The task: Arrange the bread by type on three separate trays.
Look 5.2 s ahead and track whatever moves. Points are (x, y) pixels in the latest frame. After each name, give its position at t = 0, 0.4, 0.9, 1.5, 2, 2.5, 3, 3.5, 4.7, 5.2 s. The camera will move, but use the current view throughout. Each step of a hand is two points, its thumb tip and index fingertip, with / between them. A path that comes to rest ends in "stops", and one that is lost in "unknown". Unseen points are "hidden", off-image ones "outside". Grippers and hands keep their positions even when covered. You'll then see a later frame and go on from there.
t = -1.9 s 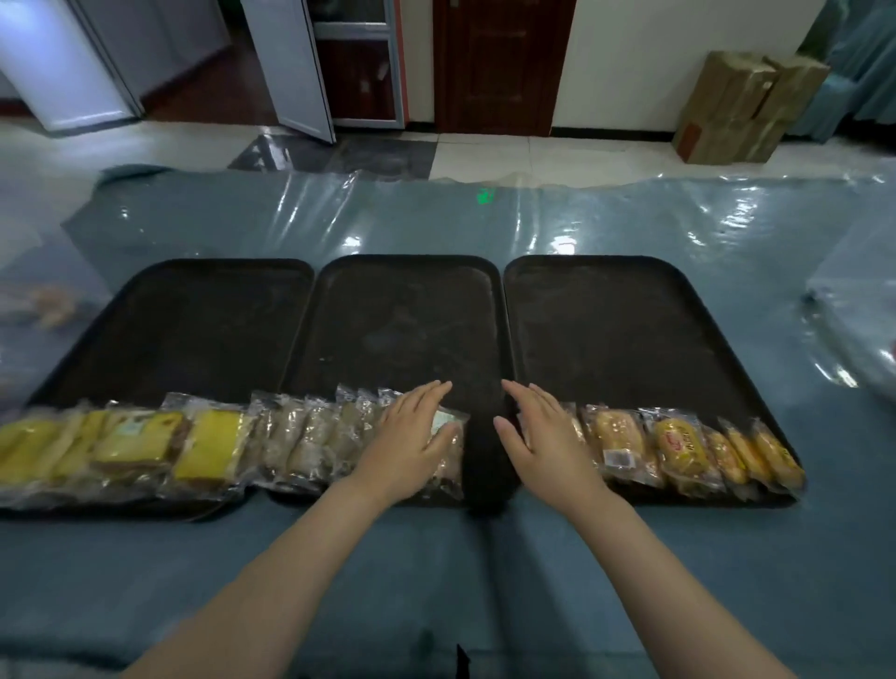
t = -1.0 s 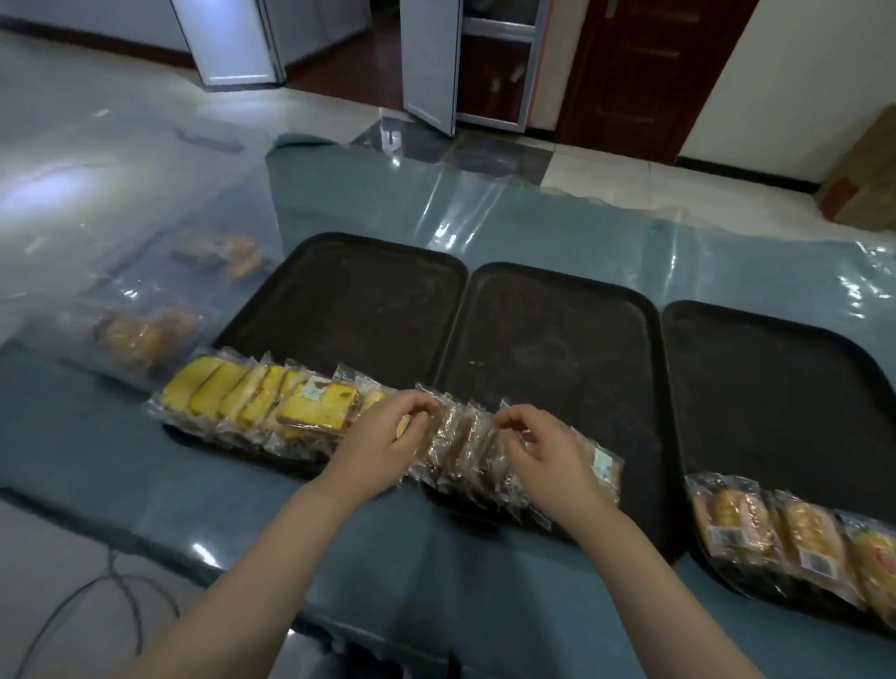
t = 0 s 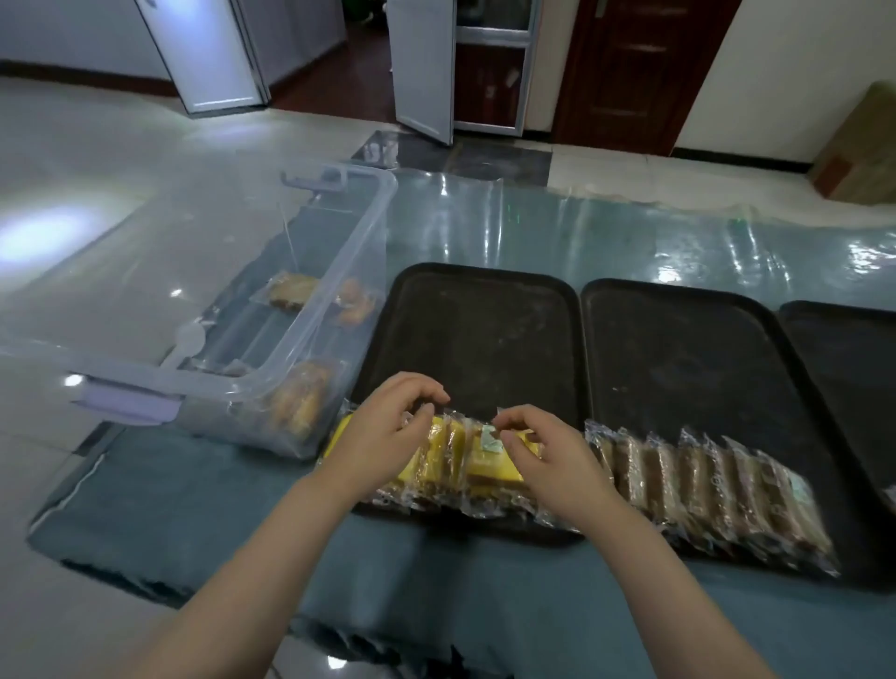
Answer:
light brown wrapped bread slice: (294, 291) (294, 291) (294, 291) (294, 291) (294, 291) (294, 291) (292, 292) (296, 292) (289, 230) (341, 192)
pair of brown wrapped bread slices: hidden (212, 386) (212, 386) (212, 386) (212, 386) (212, 386) (203, 388) (188, 379) (184, 311) (206, 276)
left hand: (428, 406)/(449, 401) (390, 352)/(410, 343) (275, 275)/(294, 262) (241, 316)/(264, 303) (253, 372)/(282, 362) (241, 366)/(274, 371) (242, 373)/(264, 371) (237, 360)/(251, 360) (225, 279)/(225, 280) (236, 240)/(233, 240)
right hand: (502, 432)/(491, 427) (469, 383)/(456, 376) (339, 295)/(323, 285) (248, 285)/(262, 289) (309, 297)/(325, 301) (307, 307)/(310, 306) (299, 308)/(298, 314) (299, 307)/(302, 314) (293, 203)/(280, 207) (372, 194)/(359, 191)

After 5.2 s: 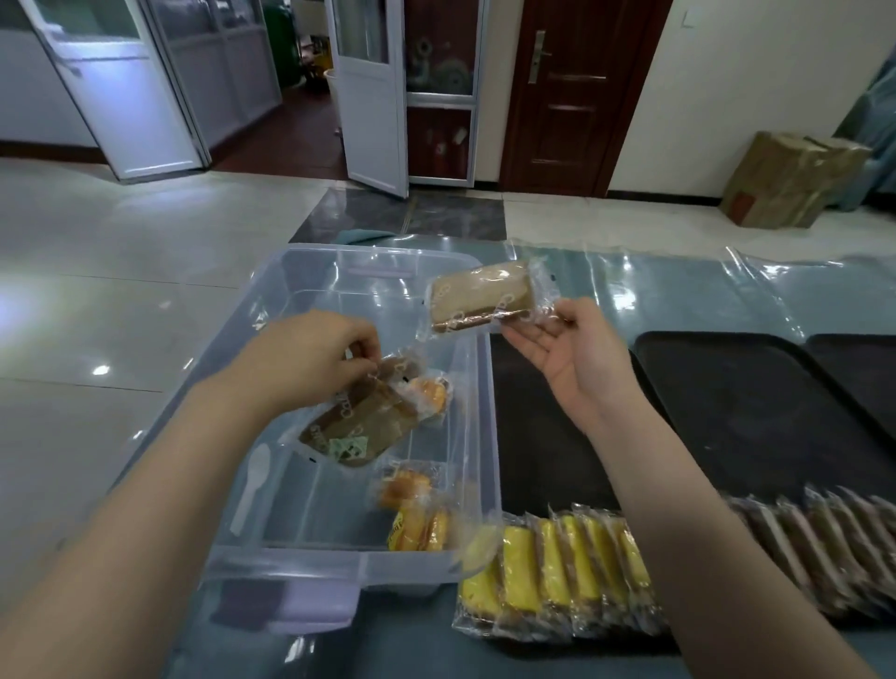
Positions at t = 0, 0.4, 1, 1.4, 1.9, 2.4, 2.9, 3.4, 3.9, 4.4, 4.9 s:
light brown wrapped bread slice: (482, 297) (624, 350) (783, 436) (778, 488) (839, 505) outside outside outside hidden hidden hidden
pair of brown wrapped bread slices: (364, 417) (507, 379) (730, 458) (716, 523) (777, 539) outside outside outside outside outside outside
left hand: (374, 363)/(372, 364) (484, 318)/(490, 319) (678, 379)/(681, 377) (667, 463)/(686, 469) (714, 481)/(733, 483) (858, 482)/(887, 481) outside outside outside outside outside
right hand: (549, 304)/(532, 302) (696, 364)/(669, 350) (842, 433)/(826, 434) (827, 480)/(819, 488) (895, 493)/(855, 491) outside outside outside outside outside outside

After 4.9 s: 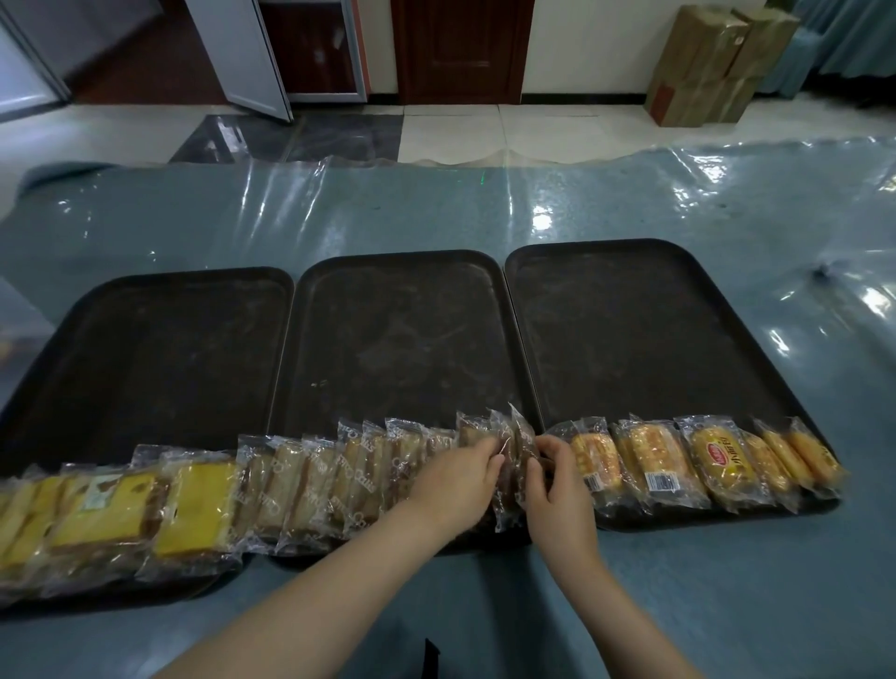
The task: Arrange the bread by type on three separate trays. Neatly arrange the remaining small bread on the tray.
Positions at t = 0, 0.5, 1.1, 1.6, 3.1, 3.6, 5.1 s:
pair of brown wrapped bread slices: (514, 466) (494, 466) (512, 470) stops
left hand: (501, 448)/(495, 452) (474, 456)/(455, 475) (378, 452)/(382, 418) (103, 475)/(127, 426) outside outside outside
right hand: (533, 461)/(532, 444) (500, 478)/(500, 465) (411, 457)/(430, 418) (169, 472)/(206, 423) outside outside outside

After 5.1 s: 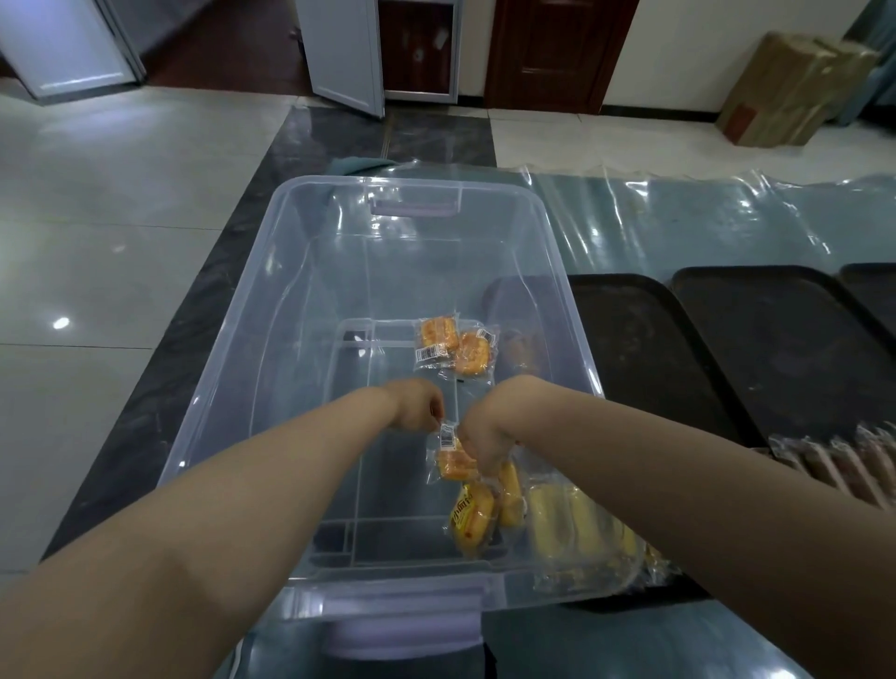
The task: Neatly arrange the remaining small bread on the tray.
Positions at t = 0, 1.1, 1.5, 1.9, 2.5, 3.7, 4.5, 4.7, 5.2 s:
small wrapped bun with barcode: (456, 459) (443, 449) (438, 437) (418, 371) (527, 316) (730, 427) outside outside outside
pair of yellow-label wrapped buns: (487, 508) (487, 515) (481, 490) (474, 422) (639, 319) (845, 451) outside outside outside
left hand: (435, 424)/(440, 417) (426, 417)/(431, 410) (428, 402)/(436, 402) (415, 332)/(431, 341) (489, 274)/(514, 278) (725, 439)/(747, 445) outside outside outside
right hand: (482, 470)/(482, 449) (506, 476)/(483, 466) (493, 435)/(483, 438) (480, 375)/(462, 370) (688, 276)/(705, 248) (889, 422)/outside outside outside outside

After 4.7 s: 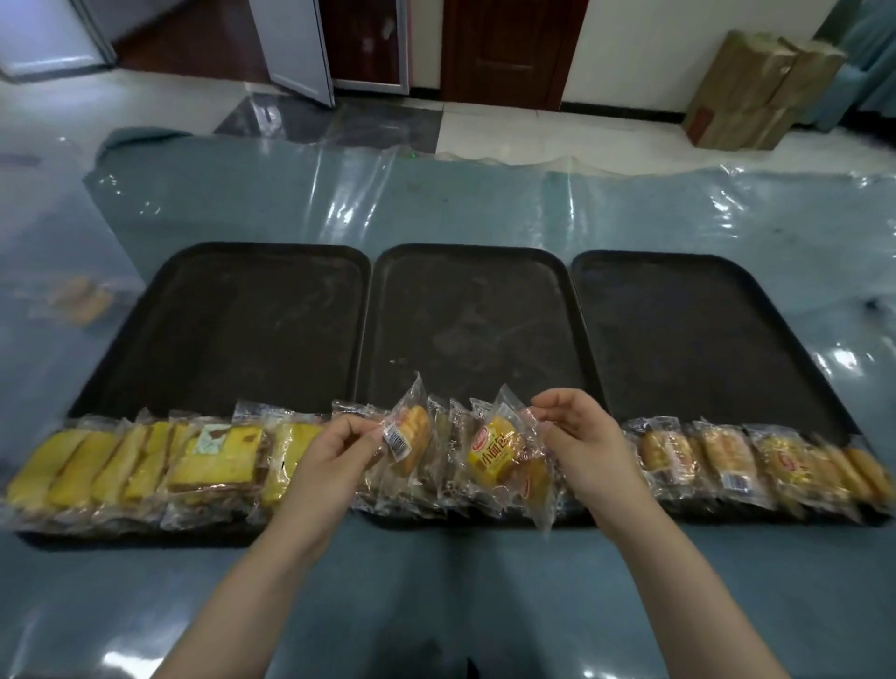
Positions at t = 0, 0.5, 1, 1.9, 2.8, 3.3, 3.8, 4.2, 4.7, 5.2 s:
small wrapped bun with barcode: (407, 433) (493, 427) (653, 431) (747, 451) (717, 447) (717, 447) (717, 447) (717, 447) (717, 447) hidden
pair of yellow-label wrapped buns: (508, 458) (602, 466) (793, 473) (807, 464) (830, 465) (837, 467) (837, 467) (837, 467) (837, 467) hidden
left hand: (379, 433)/(386, 442) (486, 411)/(494, 428) (666, 410)/(678, 421) (815, 467)/(816, 469) (812, 514)/(805, 469) (798, 513)/(774, 462) (809, 500)/(796, 441) (708, 485)/(673, 420) (463, 500)/(450, 423) (320, 443)/(320, 375)
right hand: (543, 428)/(534, 405) (653, 433)/(642, 421) (848, 443)/(856, 426) (852, 429)/(835, 415) (823, 453)/(795, 416) (831, 469)/(798, 431) (853, 463)/(817, 413) (763, 449)/(739, 393) (531, 492)/(539, 415) (387, 427)/(405, 360)

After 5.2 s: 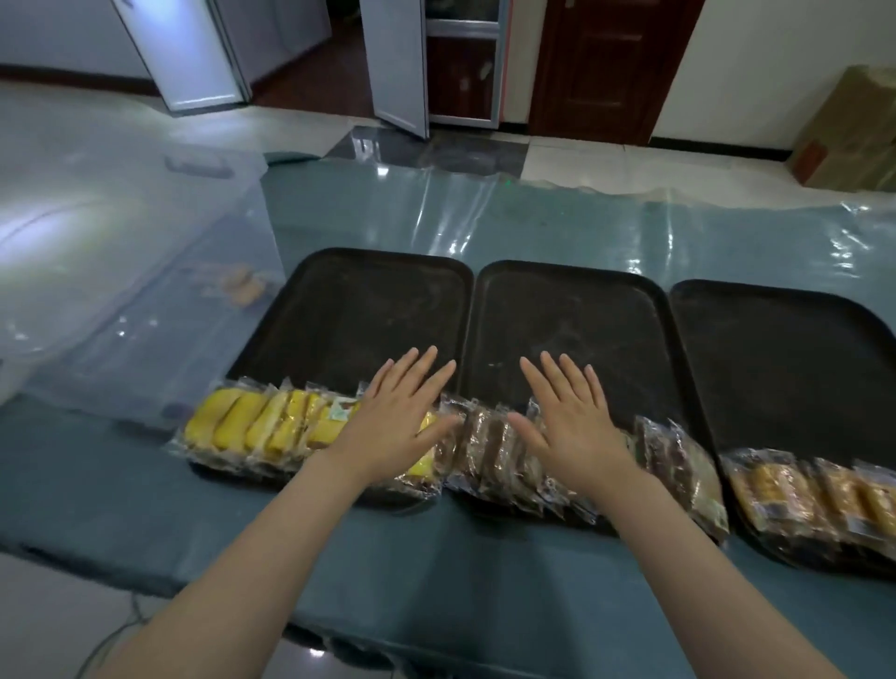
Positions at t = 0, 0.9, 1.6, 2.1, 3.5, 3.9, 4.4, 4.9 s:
small orange wrapped bun with barcode: hidden hidden hidden (124, 248) (229, 273) (222, 273) (162, 241) (130, 169)
small orange wrapped bun: hidden hidden hidden (117, 255) (239, 286) (230, 287) (191, 281) (112, 207)
left hand: (455, 414)/(451, 358) (222, 335)/(262, 298) (126, 269)/(181, 238) (105, 234)/(125, 201) (210, 293)/(228, 263) (203, 279)/(223, 270) (140, 236)/(168, 236) (107, 173)/(129, 162)
right hand: (512, 409)/(526, 355) (297, 344)/(333, 306) (233, 295)/(268, 257) (137, 237)/(173, 204) (236, 306)/(257, 285) (234, 294)/(247, 290) (197, 277)/(214, 274) (127, 214)/(149, 209)

